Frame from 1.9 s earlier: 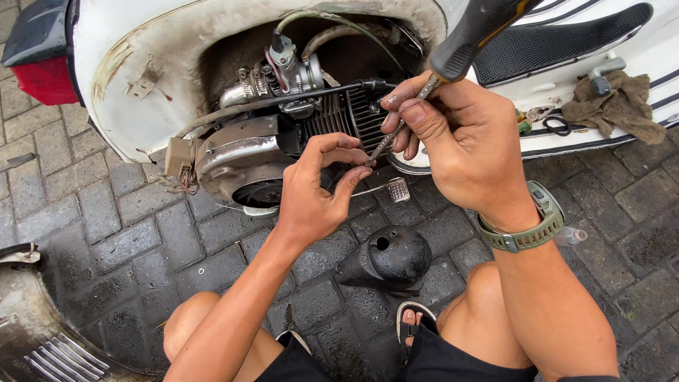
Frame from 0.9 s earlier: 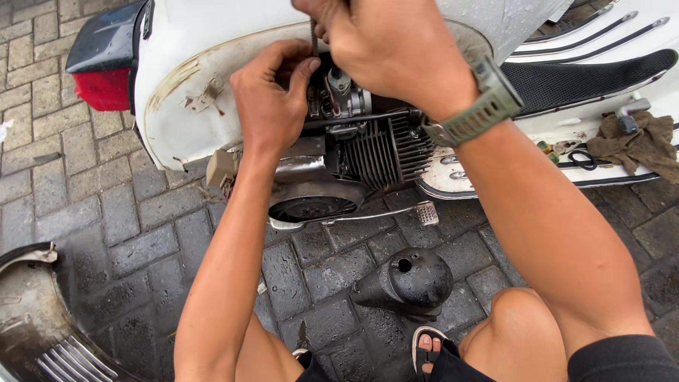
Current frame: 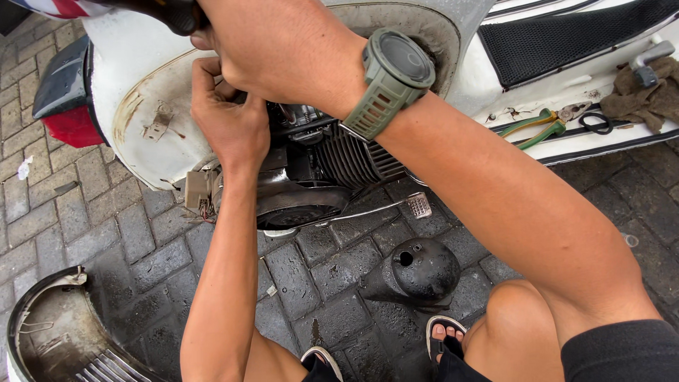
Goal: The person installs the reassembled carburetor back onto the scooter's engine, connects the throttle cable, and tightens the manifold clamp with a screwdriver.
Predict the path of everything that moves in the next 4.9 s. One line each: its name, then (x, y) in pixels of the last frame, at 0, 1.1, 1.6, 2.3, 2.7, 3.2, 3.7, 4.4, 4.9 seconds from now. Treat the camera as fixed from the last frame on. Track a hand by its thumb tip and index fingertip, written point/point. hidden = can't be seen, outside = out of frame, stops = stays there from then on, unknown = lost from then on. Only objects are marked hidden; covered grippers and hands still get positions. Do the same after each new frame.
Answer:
black and orange screwdriver: (178, 16) hidden outside outside outside outside outside outside outside
left hand: (259, 73)/(235, 81) (291, 90)/(246, 77) (292, 96)/(254, 85) (287, 94)/(256, 83) (292, 99)/(260, 86) (287, 95)/(259, 82) (272, 94)/(258, 77) (302, 109)/(283, 65) (303, 113)/(283, 72)

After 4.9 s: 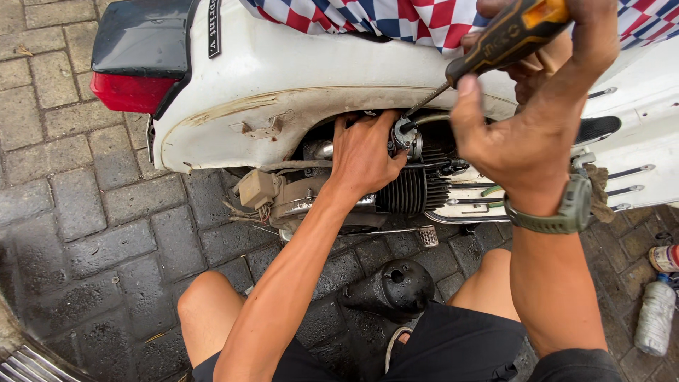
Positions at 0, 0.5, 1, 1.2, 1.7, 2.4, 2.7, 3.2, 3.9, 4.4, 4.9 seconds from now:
black and orange screwdriver: (480, 57) (475, 51) (478, 53) (479, 51) (476, 52) (463, 58) (463, 62) (471, 61) (482, 49) (505, 23) (497, 5)
right hand: (464, 72)/outside (449, 57)/(547, 2) (459, 49)/(560, 23) (459, 44)/(559, 21) (461, 40)/(556, 15) (473, 49)/(548, 1) (479, 51)/(556, 5) (471, 49)/outside (478, 46)/outside (482, 46)/outside (451, 38)/outside

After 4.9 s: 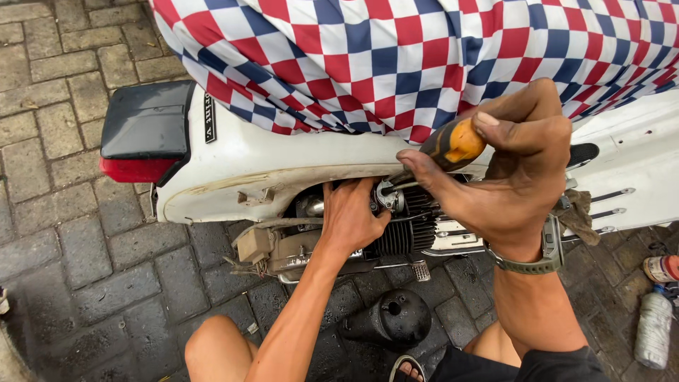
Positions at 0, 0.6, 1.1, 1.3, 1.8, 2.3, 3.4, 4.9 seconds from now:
black and orange screwdriver: (437, 152) (428, 149) (403, 158) (398, 158) (414, 155) (425, 156) (400, 151) (422, 160)
right hand: (406, 166)/(487, 133) (443, 137)/(446, 96) (423, 159)/(412, 120) (407, 161)/(419, 131) (416, 152)/(460, 119) (421, 156)/(469, 126) (441, 120)/(444, 125) (462, 147)/(444, 115)

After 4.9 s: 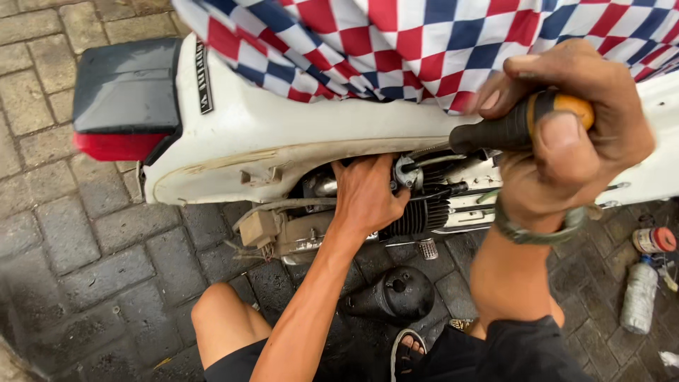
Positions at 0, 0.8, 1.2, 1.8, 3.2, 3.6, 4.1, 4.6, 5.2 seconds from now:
black and orange screwdriver: (490, 134) (458, 133) (484, 134) (553, 157) (552, 166) (528, 197) (513, 152) (497, 161) (501, 164)
right hand: (561, 116)/(520, 75) (524, 73)/(493, 122) (563, 107)/(528, 100) (668, 175)/(571, 118) (638, 177)/(573, 146) (568, 217)/(523, 208) (573, 125)/(526, 125) (562, 142)/(555, 100) (578, 128)/(558, 105)

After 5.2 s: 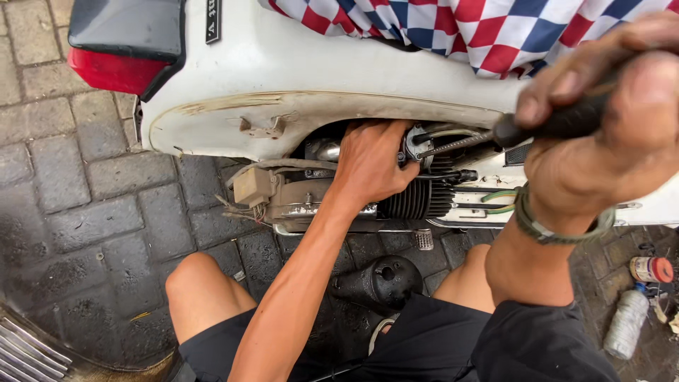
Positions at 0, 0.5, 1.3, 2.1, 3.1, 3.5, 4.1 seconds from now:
black and orange screwdriver: (530, 125) (500, 131) (491, 126) (524, 95) (492, 96) (495, 87) (503, 85)
right hand: (635, 78)/(611, 58) (610, 100)/(579, 114) (601, 145)/(573, 118) (626, 56)/(597, 78) (606, 60)/(560, 64) (575, 95)/(573, 91) (603, 27)/(556, 66)

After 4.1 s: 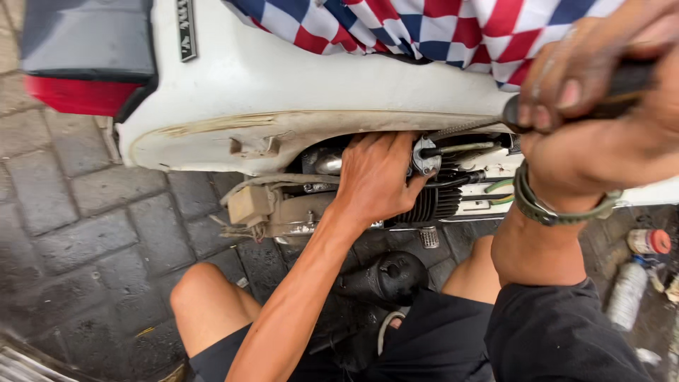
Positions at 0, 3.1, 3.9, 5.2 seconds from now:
black and orange screwdriver: (536, 110) (587, 270) (449, 273) (498, 334)
left hand: (428, 181)/(417, 141) (447, 211)/(421, 192) (412, 302)/(412, 290) (419, 296)/(412, 281)
right hand: (667, 52)/(598, 87) (628, 254)/(612, 246) (441, 279)/(454, 266) (479, 198)/(488, 187)

